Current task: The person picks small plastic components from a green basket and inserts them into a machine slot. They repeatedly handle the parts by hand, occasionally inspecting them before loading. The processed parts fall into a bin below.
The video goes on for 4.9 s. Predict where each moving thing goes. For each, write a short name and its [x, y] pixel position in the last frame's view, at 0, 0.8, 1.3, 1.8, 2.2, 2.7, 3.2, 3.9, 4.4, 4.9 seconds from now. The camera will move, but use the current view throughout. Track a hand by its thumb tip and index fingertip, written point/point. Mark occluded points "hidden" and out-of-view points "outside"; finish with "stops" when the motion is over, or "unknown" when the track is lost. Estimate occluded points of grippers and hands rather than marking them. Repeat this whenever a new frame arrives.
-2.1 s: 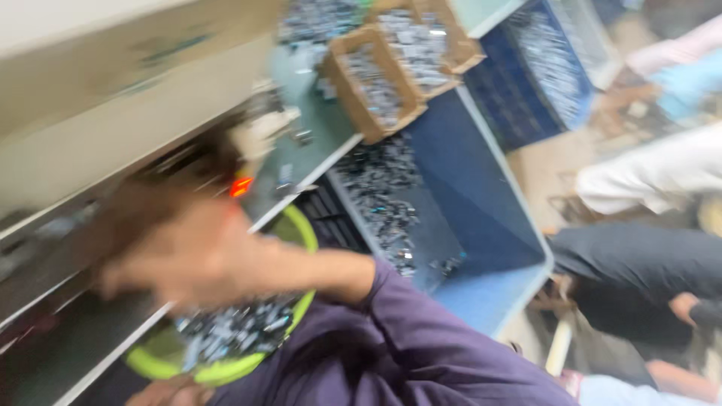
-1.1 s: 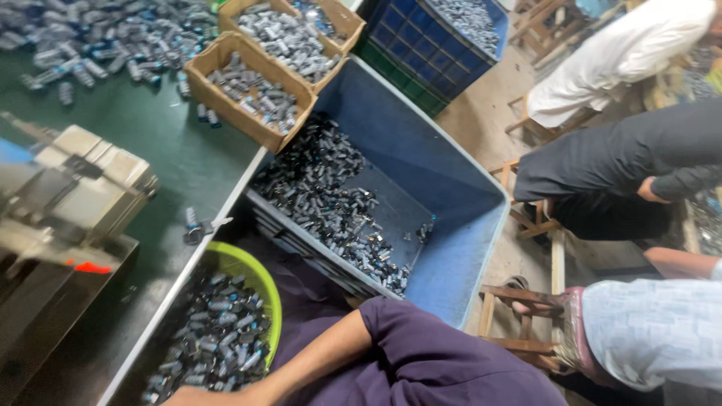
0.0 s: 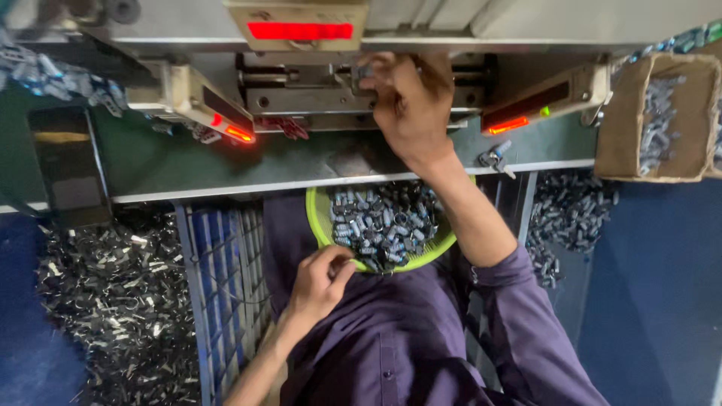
small grey lock cylinder: hidden [368, 217] [386, 220] [382, 217] [375, 75] [374, 74] [373, 73] hidden hidden hidden
small grey lock cylinder: hidden hidden hidden hidden hidden [354, 227] [375, 224] [367, 75] [361, 81] [361, 81]
left hand: [349, 265]/[346, 257] [360, 220]/[362, 206] [370, 222]/[366, 212] [351, 240]/[359, 233] [347, 240]/[350, 236] [344, 237]/[342, 243] [361, 233]/[356, 223] [360, 238]/[356, 232] [396, 212]/[408, 203] [392, 228]/[389, 217]
right hand: [385, 80]/[380, 73] [384, 212]/[384, 203] [392, 216]/[400, 208] [383, 216]/[390, 203] [402, 91]/[392, 83] [357, 230]/[355, 215] [371, 226]/[387, 212] [383, 65]/[378, 69] [405, 172]/[412, 167] [395, 234]/[408, 210]

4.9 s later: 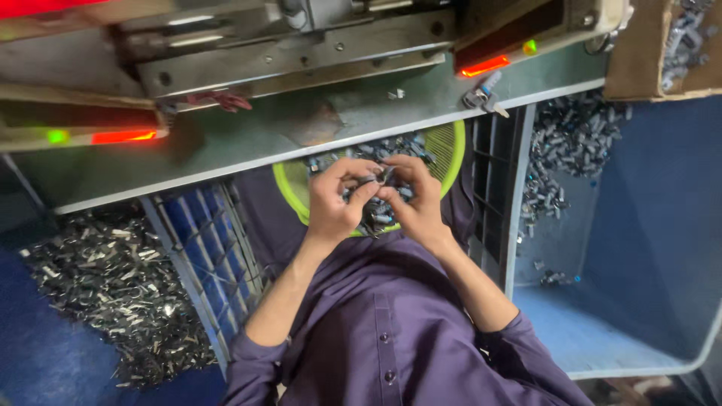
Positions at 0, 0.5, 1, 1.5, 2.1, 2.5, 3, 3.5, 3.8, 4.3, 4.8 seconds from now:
small grey lock cylinder: [380, 178] [369, 179] [378, 145] [290, 13] [289, 7] [289, 7] hidden hidden hidden hidden hidden
small grey lock cylinder: hidden hidden hidden hidden [338, 207] [349, 187] [361, 66] [308, 18] hidden hidden hidden
bunch of black-headed keys: hidden [335, 199] [311, 196] [308, 206] [304, 217] [310, 208] [317, 212] [317, 207] [318, 204] [318, 199] [334, 204]
left hand: [373, 186]/[368, 175] [353, 192]/[349, 180] [316, 194]/[313, 184] [306, 213]/[315, 223] [317, 214]/[306, 208] [331, 200]/[325, 188] [330, 213]/[332, 204] [355, 160]/[366, 147] [359, 157]/[372, 142] [340, 181]/[337, 176] [339, 194]/[337, 190]
right hand: [378, 190]/[389, 163] [373, 180]/[389, 167] [381, 147]/[409, 130] outside/[302, 0] [335, 203]/[332, 190] [356, 184]/[376, 171] [364, 67]/[375, 52] [355, 47]/[329, 37] [392, 155]/[383, 158] [361, 188]/[359, 173] [358, 177]/[366, 165]

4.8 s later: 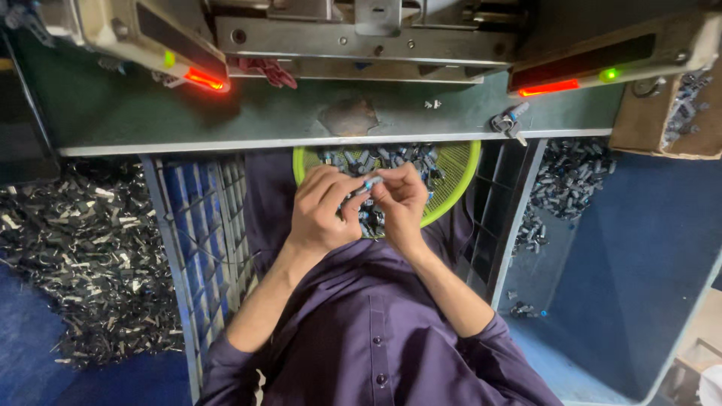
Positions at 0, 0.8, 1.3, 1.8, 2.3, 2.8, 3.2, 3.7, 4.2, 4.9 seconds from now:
small grey lock cylinder: [371, 183] [373, 203] [361, 212] outside outside outside outside hidden hidden hidden
small grey lock cylinder: hidden hidden hidden hidden hidden hidden [349, 186] [326, 196] [373, 19] [369, 6]
bunch of black-headed keys: [347, 200] [326, 209] [323, 211] [336, 196] [350, 186] [304, 215] [316, 206] [314, 238] hidden hidden
left hand: [354, 191]/[353, 186] [361, 211]/[348, 198] [345, 207]/[346, 205] [367, 187]/[356, 201] [375, 180]/[369, 183] [331, 201]/[330, 205] [338, 188]/[328, 179] [327, 221]/[317, 216] [129, 248]/[138, 239] [326, 199]/[322, 194]
right hand: [371, 179]/[380, 169] [373, 206]/[385, 188] [366, 210]/[378, 207] [424, 29]/[423, 21] outside [329, 213]/[323, 198] [352, 186]/[353, 174] [318, 199]/[331, 177] [413, 34]/[416, 22] [375, 7]/outside

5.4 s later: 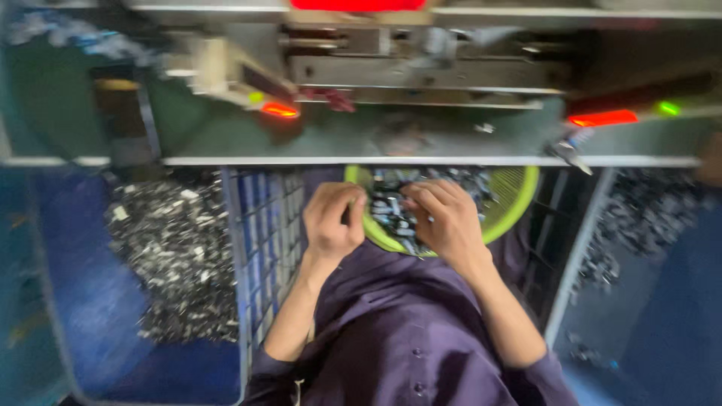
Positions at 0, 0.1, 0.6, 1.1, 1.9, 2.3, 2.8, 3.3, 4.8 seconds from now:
left hand: [356, 197]/[355, 194] [298, 186]/[297, 184] [201, 161]/[106, 174] [207, 163]/[129, 167] [184, 125]/[128, 93] [180, 114]/[87, 69] [172, 164]/[66, 114] [176, 109]/[64, 57] [167, 169]/[48, 167]

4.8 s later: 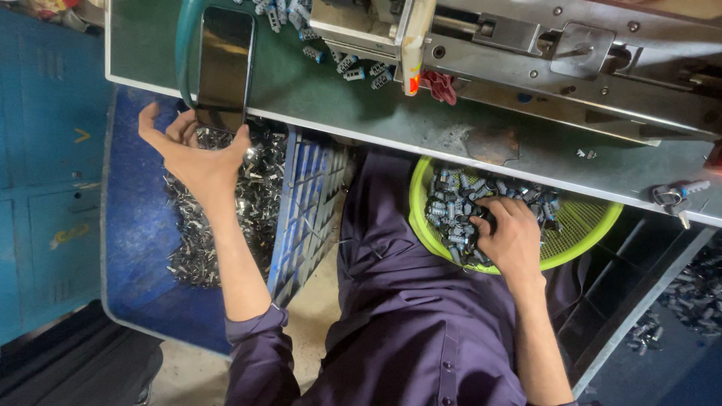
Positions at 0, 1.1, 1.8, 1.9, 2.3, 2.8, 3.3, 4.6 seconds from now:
black smartphone: [223, 70] [224, 95] [228, 115] [228, 114] [220, 100] [219, 74] stops
left hand: [246, 120]/[147, 91] [231, 154]/[219, 152] [226, 171]/[158, 120] [231, 172]/[157, 115] [224, 150]/[125, 104] [230, 125]/[123, 85] [236, 131]/[145, 110] [405, 205]/[397, 204]
right hand: [477, 218]/[481, 205] [171, 106]/[191, 121] [172, 129]/[159, 93] [169, 129]/[153, 90] [177, 91]/[154, 85] [280, 243]/[278, 208] [424, 243]/[437, 229] [437, 179]/[449, 171]

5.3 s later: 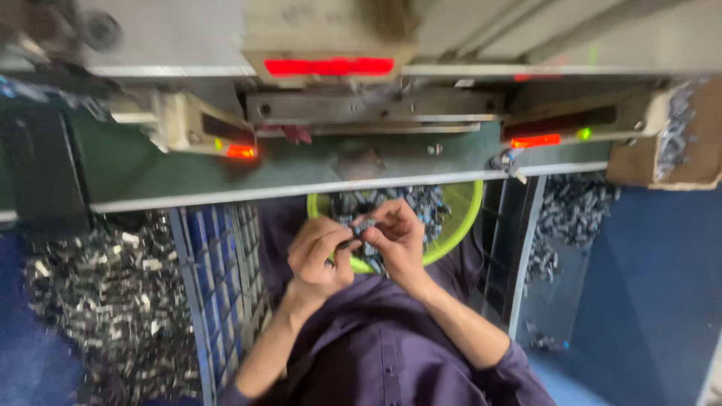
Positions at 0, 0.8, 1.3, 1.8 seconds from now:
small grey lock cylinder: [363, 226] [384, 94] hidden hidden
left hand: [349, 235]/[348, 230] [334, 240]/[347, 251] [348, 241]/[345, 237] [352, 242]/[346, 235]
right hand: [362, 228]/[374, 216] [397, 80]/[384, 79] [361, 233]/[360, 219] [354, 226]/[374, 213]

